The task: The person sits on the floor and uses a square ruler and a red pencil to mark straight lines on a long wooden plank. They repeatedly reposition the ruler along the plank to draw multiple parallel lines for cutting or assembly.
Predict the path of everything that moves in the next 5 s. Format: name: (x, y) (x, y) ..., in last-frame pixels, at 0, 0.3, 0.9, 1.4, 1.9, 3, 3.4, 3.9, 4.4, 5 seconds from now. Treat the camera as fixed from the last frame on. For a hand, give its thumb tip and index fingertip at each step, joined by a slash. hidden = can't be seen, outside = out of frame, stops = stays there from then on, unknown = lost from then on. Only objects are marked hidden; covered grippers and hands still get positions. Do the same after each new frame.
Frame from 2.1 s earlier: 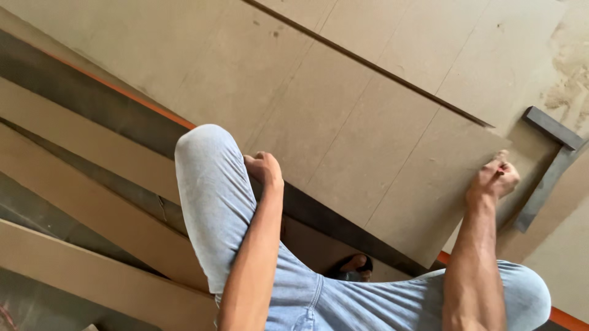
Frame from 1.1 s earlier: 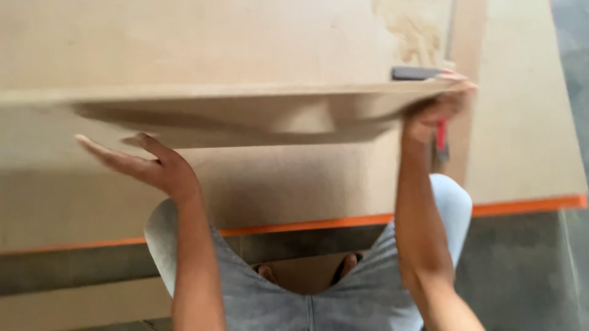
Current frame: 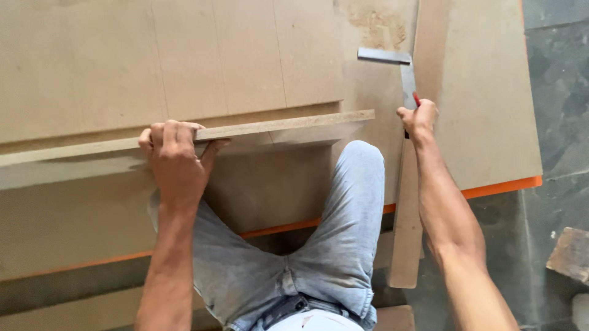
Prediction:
long wide wooden plank: (175, 149) (148, 169) (135, 177) (140, 181) (150, 178) (143, 174) (141, 177) (150, 173) (145, 174) (151, 173)
dark metal square ruler: (407, 78) (484, 59) (325, 107) (295, 128) stops
red pencil: (417, 99) (479, 139) (344, 201) (377, 186) (354, 171) (346, 164) (344, 165) (349, 167) (347, 168) (340, 167)
left hand: (228, 139)/(198, 129) (236, 143)/(203, 129) (255, 134)/(215, 76) (265, 135)/(253, 96) (263, 123)/(263, 93) (262, 122)/(256, 94) stops
right hand: (400, 108)/(411, 112) (444, 105)/(451, 115) (326, 189)/(323, 191) (347, 174)/(340, 150) (345, 156)/(342, 149) (338, 155)/(331, 145) (333, 159)/(330, 145) (341, 160)/(335, 149) (338, 158)/(329, 149) (333, 158)/(328, 141)

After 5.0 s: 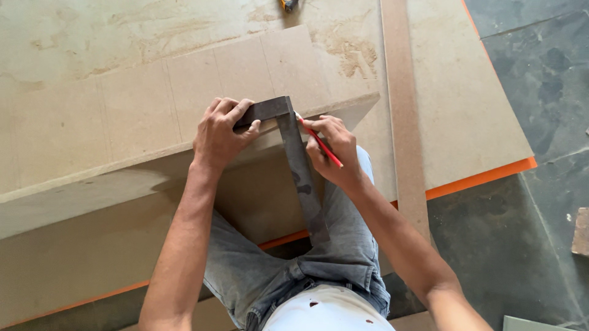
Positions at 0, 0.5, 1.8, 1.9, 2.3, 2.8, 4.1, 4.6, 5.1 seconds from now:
long wide wooden plank: (170, 168) (174, 169) (175, 174) (177, 172) (173, 173) (186, 170) (168, 171) (172, 170) (175, 172)
dark metal square ruler: (291, 137) (282, 138) (315, 119) (305, 125) (285, 134) (292, 132) stops
red pencil: (320, 142) (325, 195) (350, 177) (344, 182) (327, 190) (337, 147) (328, 140) (331, 141) (326, 141)
left hand: (255, 123)/(249, 102) (264, 119)/(235, 110) (269, 131)/(211, 83) (257, 134)/(215, 78) (255, 128)/(236, 102) (254, 122)/(244, 100) stops
right hand: (313, 136)/(307, 122) (297, 180)/(293, 191) (325, 160)/(315, 167) (318, 167)/(309, 174) (302, 169)/(296, 175) (330, 139)/(325, 128) (323, 139)/(316, 122) (327, 138)/(319, 122) (321, 141)/(314, 124)

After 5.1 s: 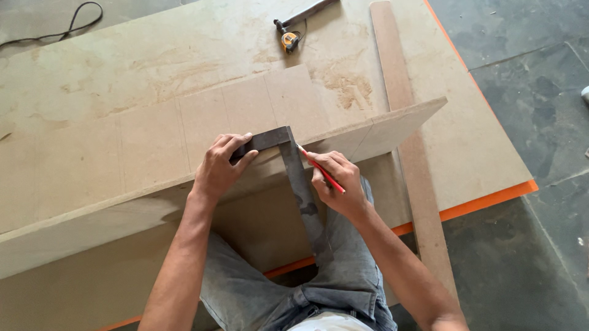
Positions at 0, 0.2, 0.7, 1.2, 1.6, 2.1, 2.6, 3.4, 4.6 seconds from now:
long wide wooden plank: (184, 200) (185, 201) (185, 202) (185, 198) (185, 199) (182, 199) (214, 187) (226, 184) hidden
dark metal square ruler: (294, 164) (293, 164) (294, 165) (294, 163) (294, 164) (278, 166) (288, 151) (275, 165) hidden
red pencil: (322, 169) (323, 170) (326, 173) (321, 171) (329, 173) (314, 221) (319, 212) (315, 219) (447, 255)
narrow wooden strip: (411, 149) (411, 149) (411, 149) (411, 149) (411, 149) (411, 149) (411, 149) (411, 149) (421, 179)
left hand: (256, 152)/(249, 134) (256, 152)/(248, 134) (256, 154)/(249, 135) (255, 153)/(248, 134) (256, 154)/(249, 135) (243, 143)/(226, 142) (192, 179)/(163, 183) (236, 160)/(221, 139) unknown
right hand: (318, 170)/(311, 154) (317, 170)/(311, 154) (322, 171)/(314, 158) (317, 170)/(309, 154) (327, 172)/(318, 157) (291, 208)/(283, 216) (300, 195)/(290, 205) (296, 206)/(292, 218) (434, 240)/(440, 255)

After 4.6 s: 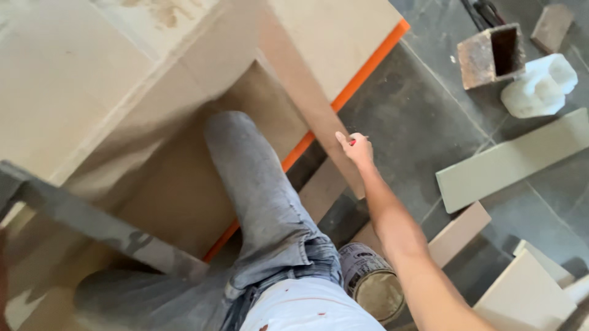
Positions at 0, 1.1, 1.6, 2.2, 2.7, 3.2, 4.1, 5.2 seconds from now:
long wide wooden plank: hidden hidden (109, 193) (18, 274) (29, 263) (10, 284) (17, 277) (21, 276)
dark metal square ruler: hidden hidden (78, 199) (25, 222) (25, 200) (64, 223) (75, 216) (81, 214)
red pencil: (353, 141) (397, 177) (395, 180) (143, 250) (151, 231) (163, 249) (91, 229) (94, 222)
narrow wooden strip: (299, 78) (451, 105) (442, 124) (403, 182) stops
right hand: (338, 133)/(348, 143) (397, 159)/(391, 179) (379, 157)/(399, 162) (96, 256)/(102, 261) (101, 236)/(105, 245) (119, 258)/(124, 269) (85, 225)/(66, 222) (92, 224)/(58, 216)

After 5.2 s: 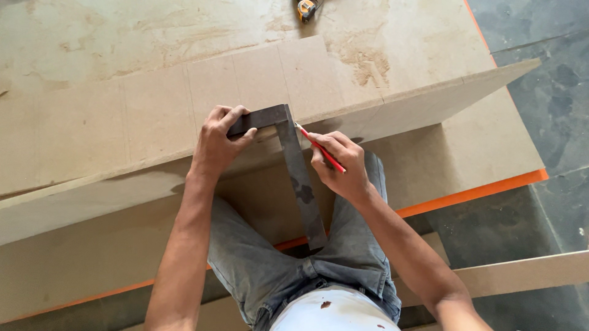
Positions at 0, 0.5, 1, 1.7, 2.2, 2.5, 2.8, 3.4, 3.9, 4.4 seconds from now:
red pencil: (320, 148) (319, 148) (318, 148) (321, 146) (320, 142) (321, 149) (323, 147) (334, 150) (341, 153) (335, 152)
left hand: (253, 131)/(245, 109) (253, 132)/(245, 110) (253, 132)/(245, 109) (253, 131)/(245, 109) (253, 131)/(245, 110) (254, 130)/(246, 109) (253, 132)/(245, 109) (254, 132)/(245, 110) (263, 135)/(257, 113) (261, 134)/(255, 112)
right hand: (316, 149)/(311, 132) (314, 148)/(309, 132) (312, 151)/(307, 133) (316, 144)/(310, 131) (316, 140)/(310, 128) (317, 146)/(311, 135) (319, 145)/(313, 130) (332, 148)/(323, 136) (339, 151)/(330, 138) (333, 150)/(326, 136)

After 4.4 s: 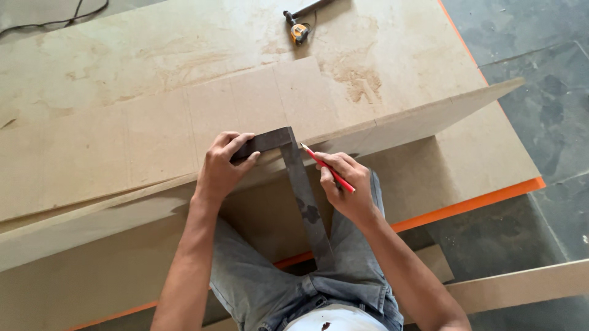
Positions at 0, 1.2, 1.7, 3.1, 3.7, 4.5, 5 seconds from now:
dark metal square ruler: (294, 165) (294, 165) (295, 165) (293, 163) (282, 159) (285, 141) (267, 166)
red pencil: (328, 168) (325, 166) (331, 165) (342, 175) (314, 207) (322, 188) (302, 210)
left hand: (256, 152)/(250, 132) (257, 154)/(251, 133) (257, 153)/(250, 132) (256, 147)/(246, 132) (209, 171)/(179, 146) (236, 163)/(217, 157) (233, 166)/(207, 123)
right hand: (325, 166)/(318, 153) (320, 164)/(314, 152) (329, 163)/(320, 151) (336, 172)/(330, 153) (294, 195)/(290, 205) (300, 177)/(293, 187) (281, 201)/(277, 212)

